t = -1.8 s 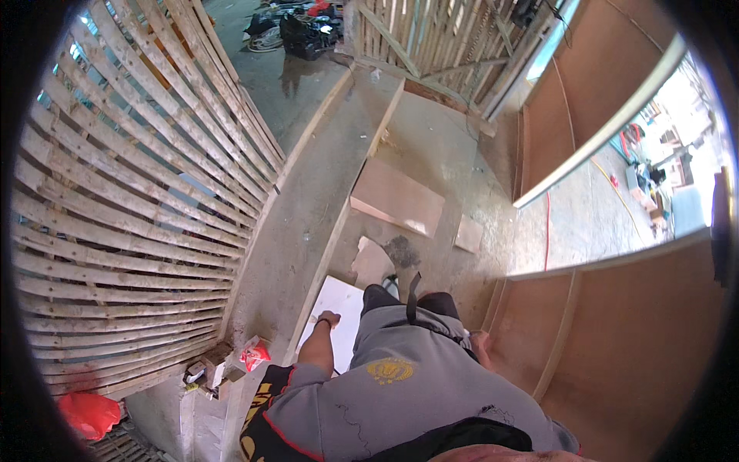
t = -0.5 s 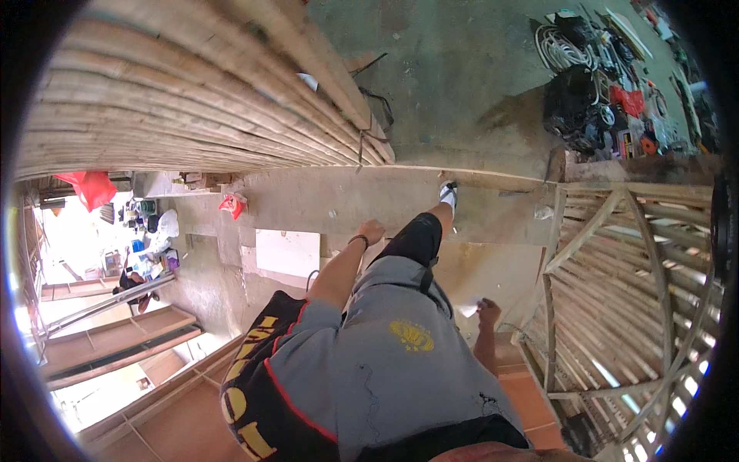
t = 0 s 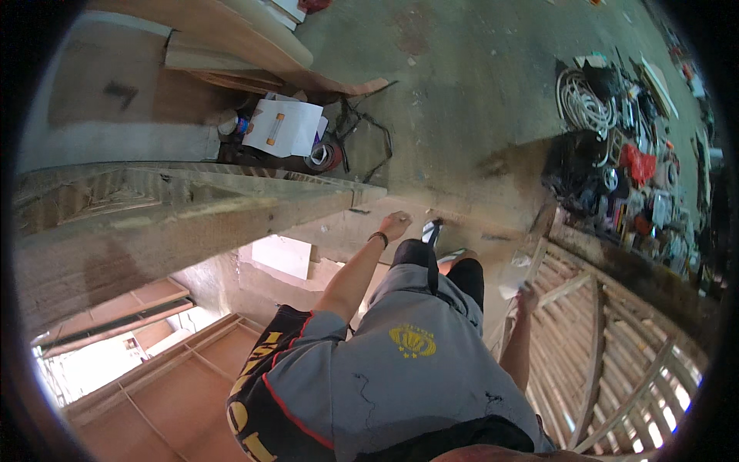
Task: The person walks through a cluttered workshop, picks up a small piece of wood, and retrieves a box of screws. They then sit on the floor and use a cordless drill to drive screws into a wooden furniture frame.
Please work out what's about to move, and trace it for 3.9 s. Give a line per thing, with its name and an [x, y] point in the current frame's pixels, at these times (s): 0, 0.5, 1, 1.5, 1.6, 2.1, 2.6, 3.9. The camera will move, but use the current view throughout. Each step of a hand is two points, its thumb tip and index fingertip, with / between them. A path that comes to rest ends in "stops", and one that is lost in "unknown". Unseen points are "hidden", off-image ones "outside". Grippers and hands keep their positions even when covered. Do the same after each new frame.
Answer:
small white board piece: [512, 289] [543, 228] [567, 162] [569, 129] [574, 112] [588, 95] [602, 36] [640, 27]
left hand: [410, 221]/[408, 217] [391, 219]/[384, 221] [461, 153]/[454, 159] [450, 91]/[444, 97] [456, 77]/[449, 80] [481, 2]/[476, 7] outside outside
right hand: [520, 286]/[524, 281] [533, 243]/[535, 248] [571, 155]/[574, 155] [572, 123]/[575, 126] [579, 108]/[582, 111] [592, 92]/[595, 96] [605, 35]/[607, 39] [643, 28]/[642, 30]

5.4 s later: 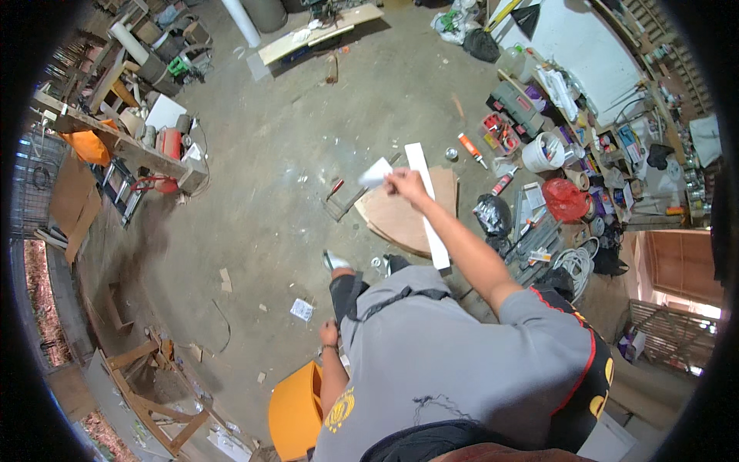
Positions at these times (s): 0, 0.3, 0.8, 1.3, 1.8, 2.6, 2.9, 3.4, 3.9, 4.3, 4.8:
small white board piece: [375, 173] [329, 111] [336, 99] [351, 56] [360, 26] [377, 8] [400, 74] [395, 71] [413, 96] [433, 90] [435, 98]
left hand: [333, 318]/[336, 324] [292, 271]/[293, 275] [224, 207]/[225, 211] [280, 159]/[279, 166] [293, 87]/[291, 94] [281, 40]/[281, 44] [301, 48]/[303, 51] [313, 32]/[312, 36] [340, 32]/[340, 33] [410, 27]/[408, 30] [449, 46]/[448, 49]
right hand: [387, 174]/[386, 180] [349, 109]/[346, 115] [338, 100]/[341, 107] [360, 51]/[364, 58] [366, 18]/[374, 25] [379, 8]/[378, 9] [387, 69]/[389, 76] [383, 71]/[388, 73] [408, 94]/[406, 99] [425, 91]/[428, 95] [427, 92]/[427, 97]

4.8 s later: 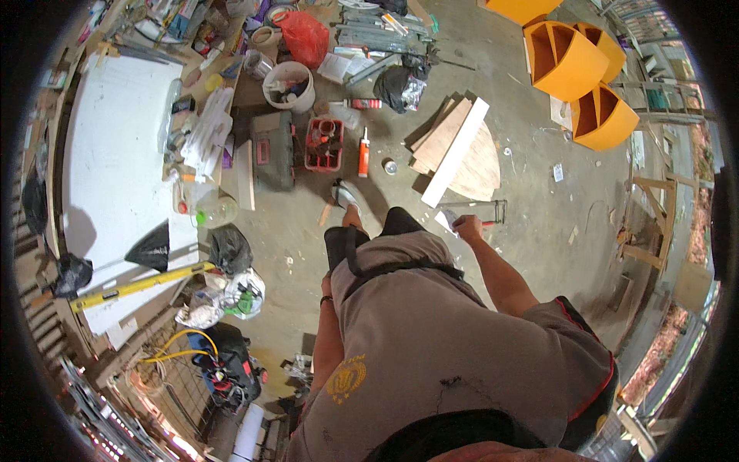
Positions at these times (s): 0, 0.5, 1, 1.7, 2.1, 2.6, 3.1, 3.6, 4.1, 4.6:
small white board piece: [447, 221] [456, 158] [477, 150] [499, 51] [527, 39] outside outside outside outside outside
left hand: [334, 274]/[332, 272] [270, 188]/[273, 191] [340, 148]/[335, 156] [416, 39]/[409, 44] outside/[435, 3] outside outside outside outside/[305, 1] outside/[301, 6]
right hand: [455, 231]/[454, 227] [454, 170]/[461, 160] [482, 149]/[484, 149] [506, 56]/[508, 55] [521, 31]/[519, 33] outside outside outside outside outside

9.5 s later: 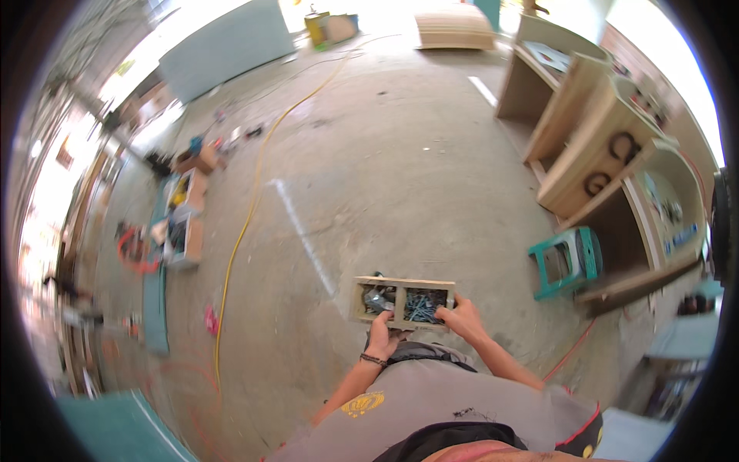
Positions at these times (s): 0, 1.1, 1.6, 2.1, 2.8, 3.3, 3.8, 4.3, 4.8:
wooden box of screws: [403, 303] [302, 86] [260, 81] [245, 87] [216, 103] [203, 129] [197, 143] [199, 140] [205, 124]
red and black cordless drill: [254, 132] [254, 132] [254, 132] [254, 132] [254, 132] [254, 132] [254, 131] [255, 134] [256, 112]
left hand: [390, 312]/[403, 310] [295, 96]/[303, 97] [254, 89]/[261, 90] [240, 93]/[246, 94] [212, 106]/[217, 108] [198, 130]/[200, 130] [191, 141]/[194, 144] [193, 140]/[196, 142] [201, 124]/[207, 126]
right hand: [439, 314]/[446, 306] [314, 77]/[324, 82] [266, 74]/[276, 77] [251, 80]/[255, 85] [219, 99]/[224, 103] [224, 113]/[229, 120] [249, 129]/[249, 124] [246, 131]/[251, 129] [246, 106]/[252, 107]

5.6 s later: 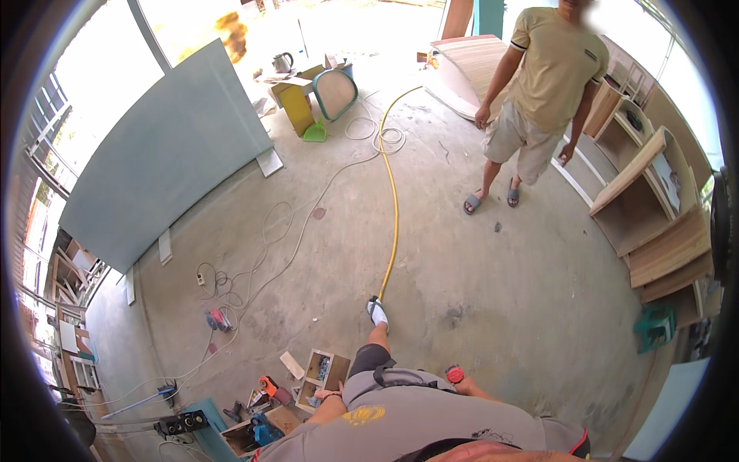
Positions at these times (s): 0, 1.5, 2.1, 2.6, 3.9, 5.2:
wooden box of screws: [322, 381] [339, 122] [348, 68] [357, 51] [411, 22] [460, 28]
red and black cordless drill: [457, 377] [435, 125] [418, 86] [417, 55] [434, 34] [427, 22]
left hand: [320, 388]/[326, 382] [332, 118]/[335, 124] [345, 67]/[346, 72] [352, 48]/[353, 52] [408, 20]/[408, 23] [461, 26]/[460, 28]
right hand: [453, 386]/[455, 388] [427, 117]/[430, 120] [412, 81]/[414, 84] [412, 49]/[414, 52] [434, 30]/[434, 32] [431, 20]/[429, 22]

